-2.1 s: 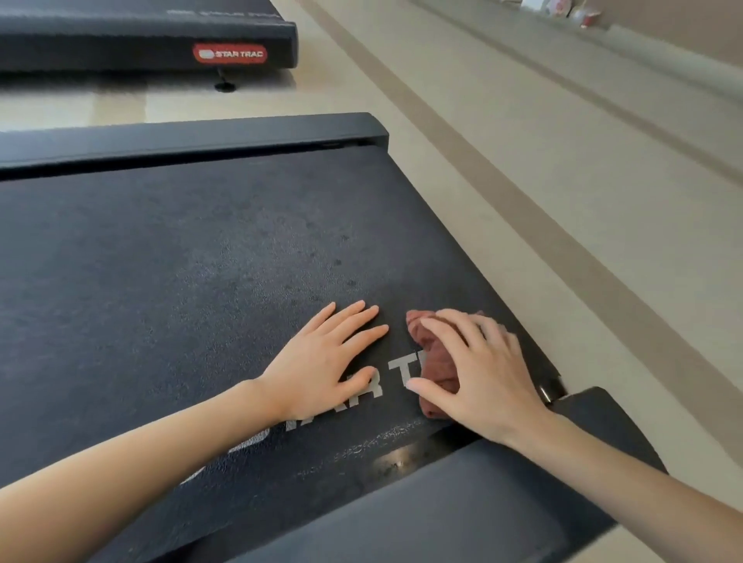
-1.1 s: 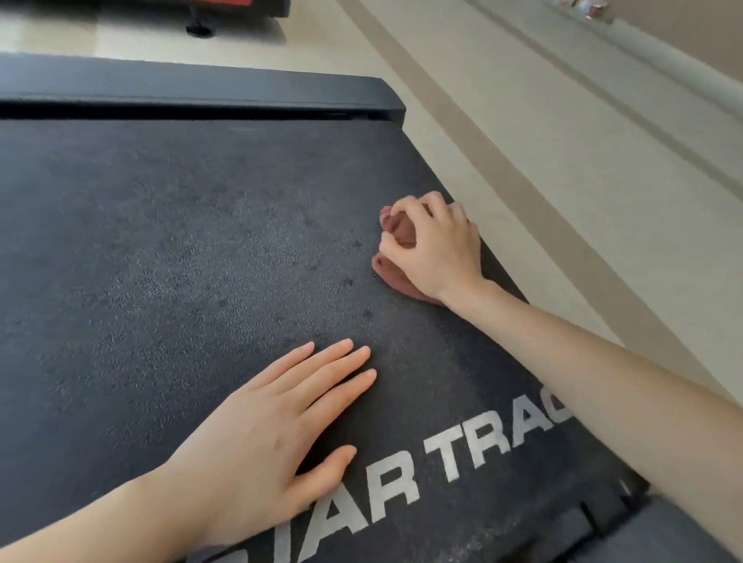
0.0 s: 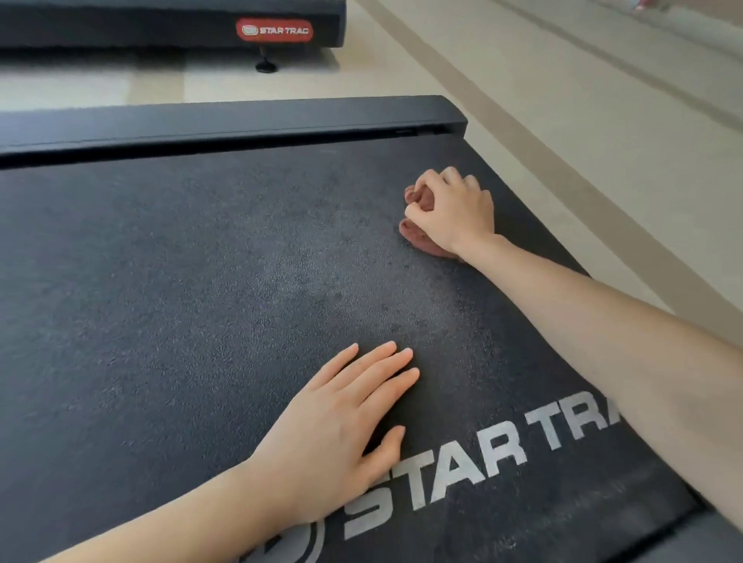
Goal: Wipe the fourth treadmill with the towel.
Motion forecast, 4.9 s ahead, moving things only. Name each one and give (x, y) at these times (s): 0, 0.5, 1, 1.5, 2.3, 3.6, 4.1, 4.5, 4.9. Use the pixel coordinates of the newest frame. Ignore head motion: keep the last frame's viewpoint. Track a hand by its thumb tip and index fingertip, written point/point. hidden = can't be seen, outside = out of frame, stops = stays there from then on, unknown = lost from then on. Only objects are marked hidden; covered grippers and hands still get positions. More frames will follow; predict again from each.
reddish-brown towel: (423, 223) (420, 390) (372, 228) (342, 373) (276, 327) (362, 336) (364, 226) (406, 307) (380, 182)
left hand: (401, 426)/(413, 373) (286, 395)/(283, 336) (274, 396)/(272, 339) (241, 349)/(230, 292) (201, 339)/(188, 272) (302, 291)/(275, 238) (338, 272)/(320, 228) (341, 272)/(318, 226) (337, 274)/(317, 243)
right hand: (409, 204)/(420, 193) (408, 386)/(402, 354) (359, 208)/(367, 197) (319, 362)/(316, 339) (251, 331)/(259, 301) (341, 320)/(341, 301) (344, 214)/(356, 207) (383, 309)/(388, 277) (365, 163)/(377, 159)

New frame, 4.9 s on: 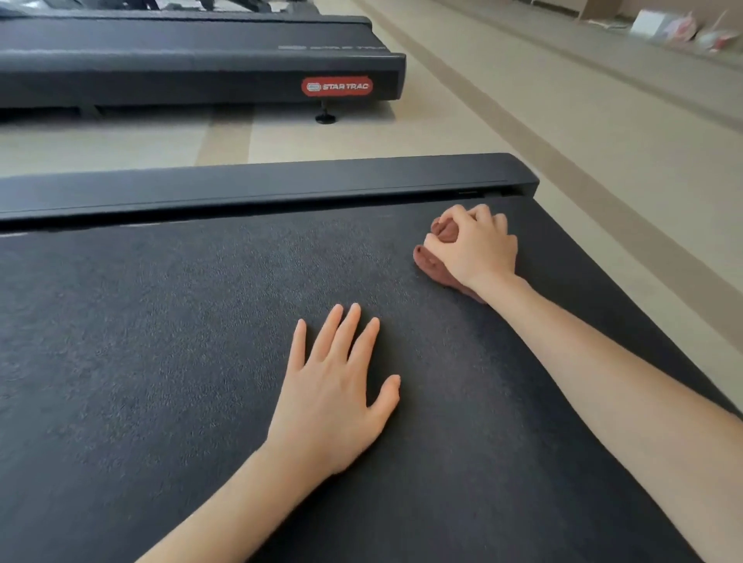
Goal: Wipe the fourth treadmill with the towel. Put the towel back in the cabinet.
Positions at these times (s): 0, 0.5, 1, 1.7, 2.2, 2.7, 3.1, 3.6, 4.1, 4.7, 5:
reddish-brown towel: (443, 253) (433, 303) outside outside (660, 555) (688, 559) outside outside hidden hidden hidden
left hand: (395, 375)/(371, 327) (400, 380)/(376, 314) (450, 442)/(426, 361) outside/(560, 496) outside/(531, 501) outside/(548, 492) outside outside outside unknown
right hand: (428, 233)/(441, 228) (415, 289)/(419, 275) outside outside/(638, 516) (639, 562)/(616, 480) outside/(675, 498) outside outside unknown

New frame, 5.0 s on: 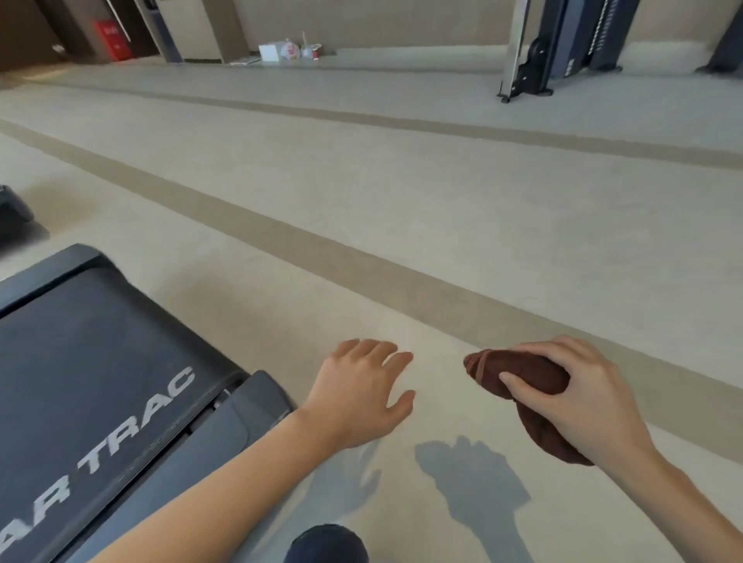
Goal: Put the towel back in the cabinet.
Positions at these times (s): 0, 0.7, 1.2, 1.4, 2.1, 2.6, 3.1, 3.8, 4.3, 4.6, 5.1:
reddish-brown towel: (532, 381) outside hidden hidden hidden hidden outside outside outside outside outside
left hand: (407, 393)/(397, 371) (598, 93)/(565, 120) unknown
right hand: (501, 381)/(505, 360) outside unknown

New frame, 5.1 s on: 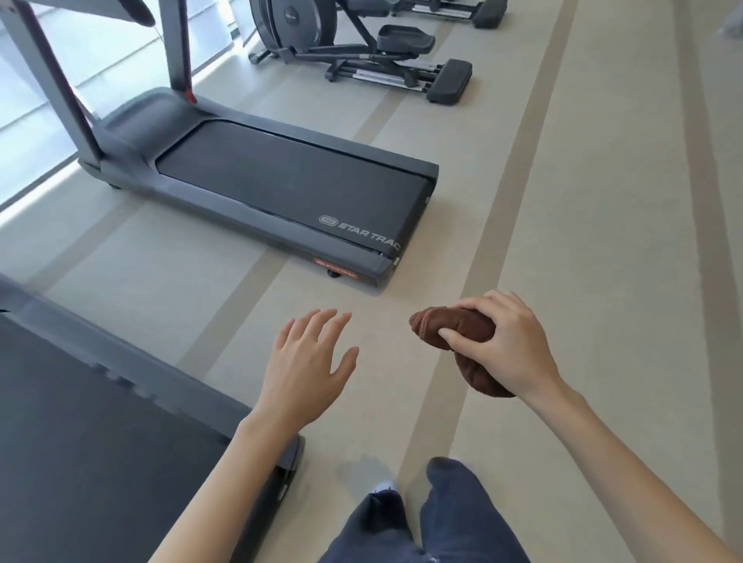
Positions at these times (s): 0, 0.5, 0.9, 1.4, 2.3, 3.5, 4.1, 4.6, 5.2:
reddish-brown towel: (464, 333) (500, 181) (483, 130) (432, 67) (425, 33) (408, 5) outside outside outside
left hand: (353, 345)/(345, 319) (421, 212)/(403, 209) (416, 166)/(396, 169) (377, 107)/(364, 112) (393, 80)/(377, 96) (388, 50)/(371, 64) outside/(398, 8) outside outside
right hand: (444, 329)/(446, 311) (486, 176)/(481, 174) (471, 128)/(466, 126) (422, 64)/(418, 67) (420, 38)/(414, 34) (403, 10)/(397, 5) outside outside outside

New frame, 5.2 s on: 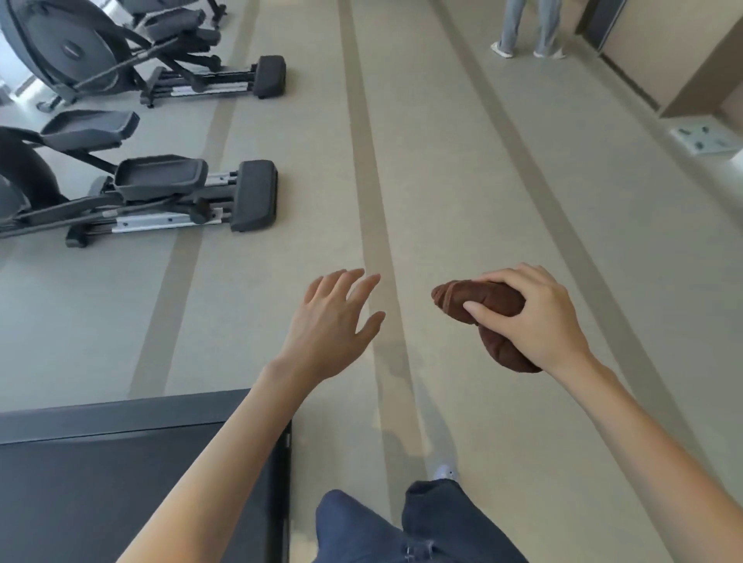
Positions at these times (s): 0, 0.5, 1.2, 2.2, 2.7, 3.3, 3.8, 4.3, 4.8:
reddish-brown towel: (489, 306) (668, 228) (675, 121) outside outside outside outside outside outside
left hand: (379, 311)/(369, 283) (548, 228)/(529, 211) (597, 110)/(590, 107) (710, 53)/(697, 55) (697, 3)/(690, 5) outside outside outside outside
right hand: (464, 305)/(471, 287) (648, 222)/(647, 210) (657, 117)/(670, 106) outside outside outside outside outside outside

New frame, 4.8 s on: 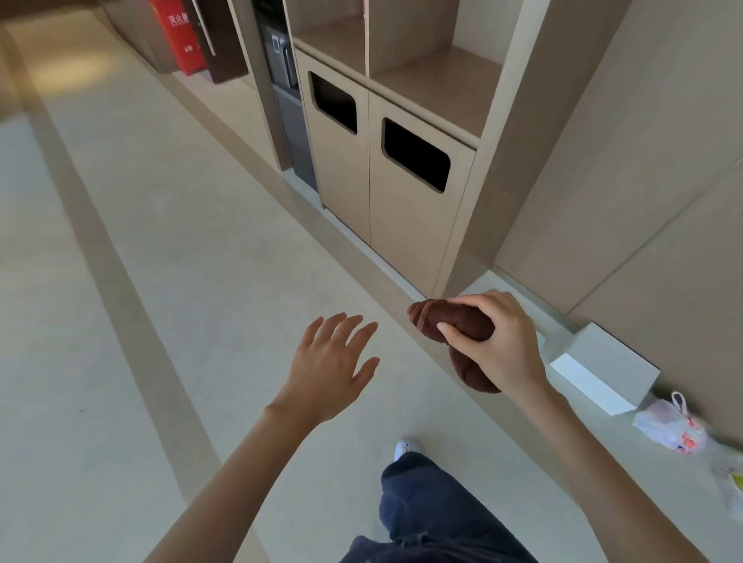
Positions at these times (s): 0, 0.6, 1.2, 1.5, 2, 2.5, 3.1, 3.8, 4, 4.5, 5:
reddish-brown towel: (460, 327) (422, 154) (417, 79) (443, 79) (460, 93) (454, 105) (450, 106) (444, 80) (437, 70) (427, 61) (442, 62)
left hand: (372, 357)/(365, 333) (364, 184)/(363, 179) (369, 101)/(373, 101) (397, 85)/(399, 88) (425, 97)/(434, 93) (429, 90)/(439, 95) (423, 120)/(444, 106) (440, 68)/(446, 74) (437, 60)/(452, 51) (435, 55)/(442, 47) (427, 73)/(433, 60)
right hand: (443, 322)/(448, 305) (409, 147)/(418, 142) (409, 70)/(418, 71) (436, 73)/(444, 69) (458, 78)/(469, 85) (465, 108)/(468, 99) (458, 115)/(454, 103) (446, 90)/(452, 81) (452, 69)/(449, 59) (432, 60)/(444, 58) (462, 61)/(459, 44)

